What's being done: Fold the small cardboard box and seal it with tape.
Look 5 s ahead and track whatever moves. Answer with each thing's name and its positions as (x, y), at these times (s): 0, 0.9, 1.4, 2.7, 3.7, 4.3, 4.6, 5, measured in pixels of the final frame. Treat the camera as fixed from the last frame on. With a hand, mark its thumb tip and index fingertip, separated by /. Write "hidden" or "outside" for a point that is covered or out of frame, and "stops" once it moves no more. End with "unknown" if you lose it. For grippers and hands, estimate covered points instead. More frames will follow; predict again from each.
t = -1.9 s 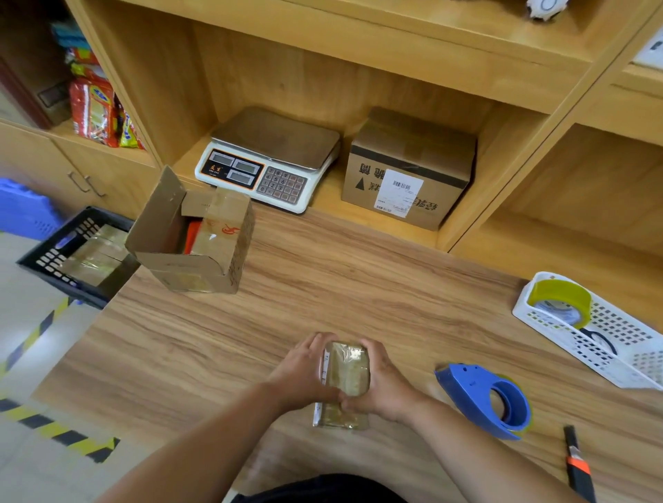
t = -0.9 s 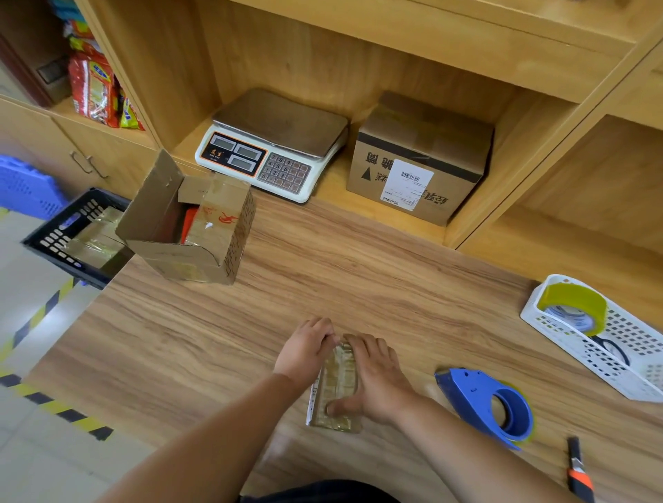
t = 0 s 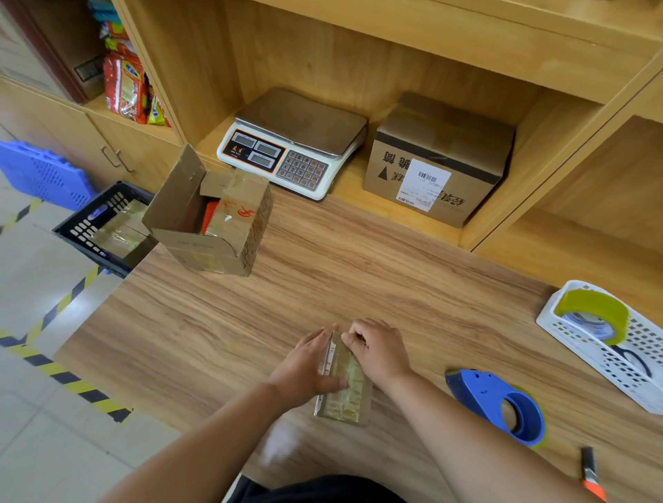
left hand: (350, 382)/(334, 320) (348, 397)/(328, 319) (341, 399)/(329, 316) (346, 395)/(350, 349) (339, 343)/(349, 349) (339, 341)/(348, 348) (335, 339)/(345, 346) (327, 337)/(339, 331)
right hand: (341, 333)/(349, 342) (337, 418)/(370, 333) (353, 359)/(366, 337) (340, 398)/(354, 356) (337, 370)/(357, 365) (338, 359)/(351, 360) (319, 388)/(346, 357) (334, 350)/(350, 360)

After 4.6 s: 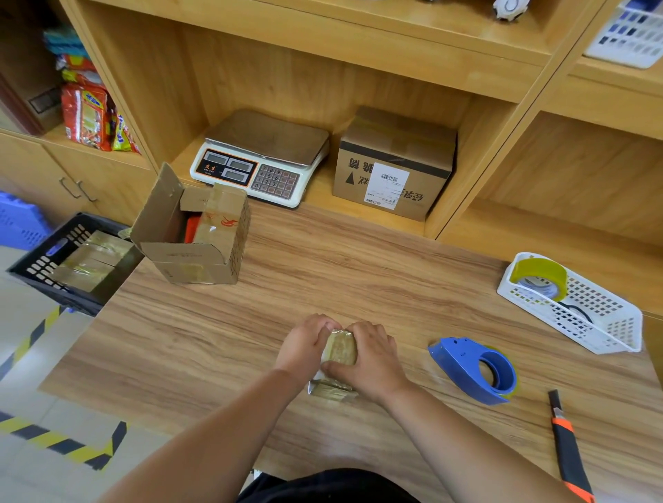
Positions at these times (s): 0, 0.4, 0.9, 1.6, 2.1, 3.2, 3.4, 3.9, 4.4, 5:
small taped cardboard box with white label: (336, 361) (335, 365) (338, 364) (338, 365) (339, 364) (348, 359) (348, 355) (349, 351) (346, 352) (352, 354)
left hand: (329, 322)/(338, 328) (321, 321)/(331, 315) (321, 322)/(333, 325) (319, 323)/(332, 325) (320, 321)/(332, 324) (346, 383)/(331, 327) (347, 387)/(328, 308) (350, 365)/(354, 308) (351, 322)/(356, 311) (354, 382)/(338, 326)
right hand: (321, 365)/(340, 337) (329, 332)/(345, 338) (347, 331)/(348, 340) (347, 337)/(346, 330) (344, 349)/(348, 335) (343, 382)/(370, 337) (333, 386)/(378, 319) (341, 373)/(363, 317) (343, 357)/(361, 314) (361, 328)/(377, 336)

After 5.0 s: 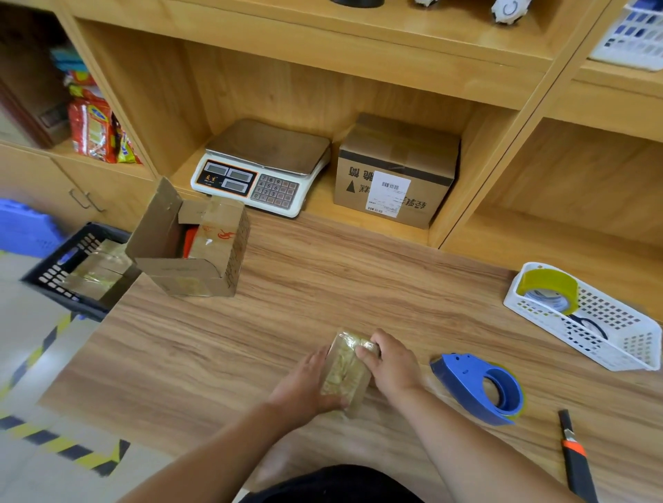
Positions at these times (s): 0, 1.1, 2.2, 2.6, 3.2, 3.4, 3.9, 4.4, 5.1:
left hand: (349, 402)/(334, 341) (345, 396)/(342, 351) (336, 378)/(340, 349) (328, 397)/(324, 357) (343, 388)/(326, 324) (345, 389)/(335, 320) (349, 375)/(357, 331) (353, 352)/(354, 333) (354, 347)/(358, 333)
right hand: (357, 344)/(373, 354) (357, 365)/(364, 350) (364, 330)/(366, 352) (356, 342)/(356, 348) (338, 390)/(371, 324) (342, 388)/(370, 325) (342, 377)/(360, 338) (357, 339)/(372, 347) (371, 328)/(370, 342)

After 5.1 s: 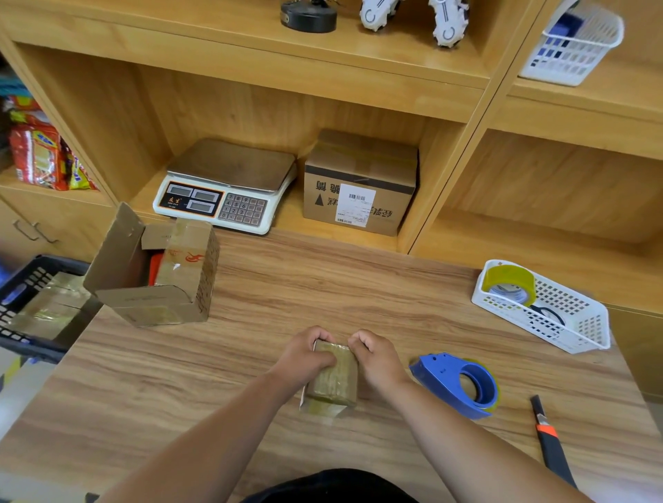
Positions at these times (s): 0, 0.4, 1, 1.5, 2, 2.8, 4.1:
small taped cardboard box with white label: (331, 378) (334, 380) (329, 381) (329, 378) (332, 378) (319, 383) (307, 375)
left hand: (334, 359)/(337, 345) (334, 343)/(335, 352) (322, 337)/(333, 341) (329, 404)/(316, 372) (313, 395)/(320, 396) (289, 379)/(282, 367) (278, 382)/(273, 370)
right hand: (349, 339)/(349, 352) (338, 345)/(344, 355) (348, 358)/(344, 344) (330, 385)/(339, 339) (334, 396)/(342, 344) (349, 373)/(348, 392) (359, 390)/(349, 402)

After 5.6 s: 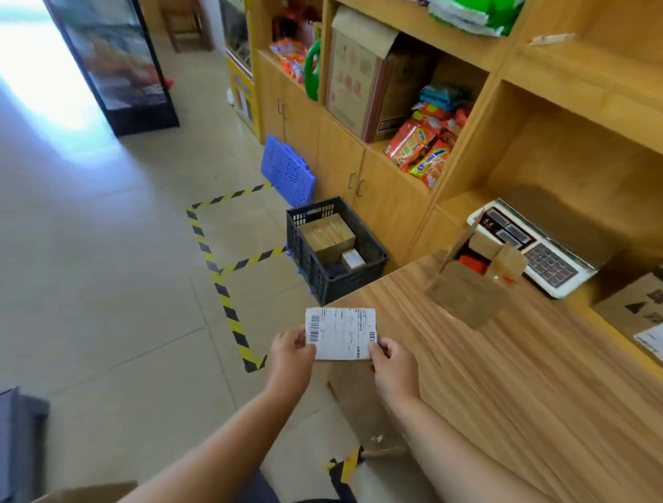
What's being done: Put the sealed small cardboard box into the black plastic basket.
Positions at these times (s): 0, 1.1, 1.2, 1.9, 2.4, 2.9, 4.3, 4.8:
small taped cardboard box with white label: (341, 334) (278, 189) (287, 183) (325, 180) (343, 222) (352, 249) stops
left hand: (309, 347)/(316, 332) (255, 180)/(261, 179) (264, 173)/(270, 172) (308, 166)/(312, 171) (330, 208)/(339, 209) (344, 244)/(349, 240) (359, 172)/(370, 166) (375, 153)/(389, 151)
right hand: (370, 344)/(364, 349) (292, 194)/(289, 197) (299, 185)/(297, 189) (326, 182)/(327, 189) (339, 225)/(344, 228) (348, 255)/(352, 256) (363, 181)/(381, 175) (375, 165)/(399, 158)

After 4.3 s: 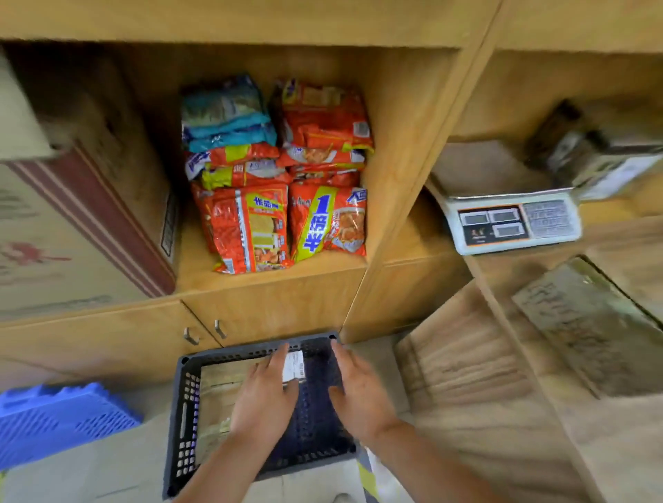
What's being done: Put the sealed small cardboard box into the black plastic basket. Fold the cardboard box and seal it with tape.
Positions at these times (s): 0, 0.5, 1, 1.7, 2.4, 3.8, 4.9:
cardboard box with flaps and red contents: (596, 327) (596, 327) (596, 327) (620, 323) outside outside outside
left hand: (292, 373)/(281, 336) (401, 380)/(386, 331) (643, 450)/(625, 387) outside outside outside outside
right hand: (331, 379)/(332, 334) (471, 413)/(479, 347) outside outside outside outside outside

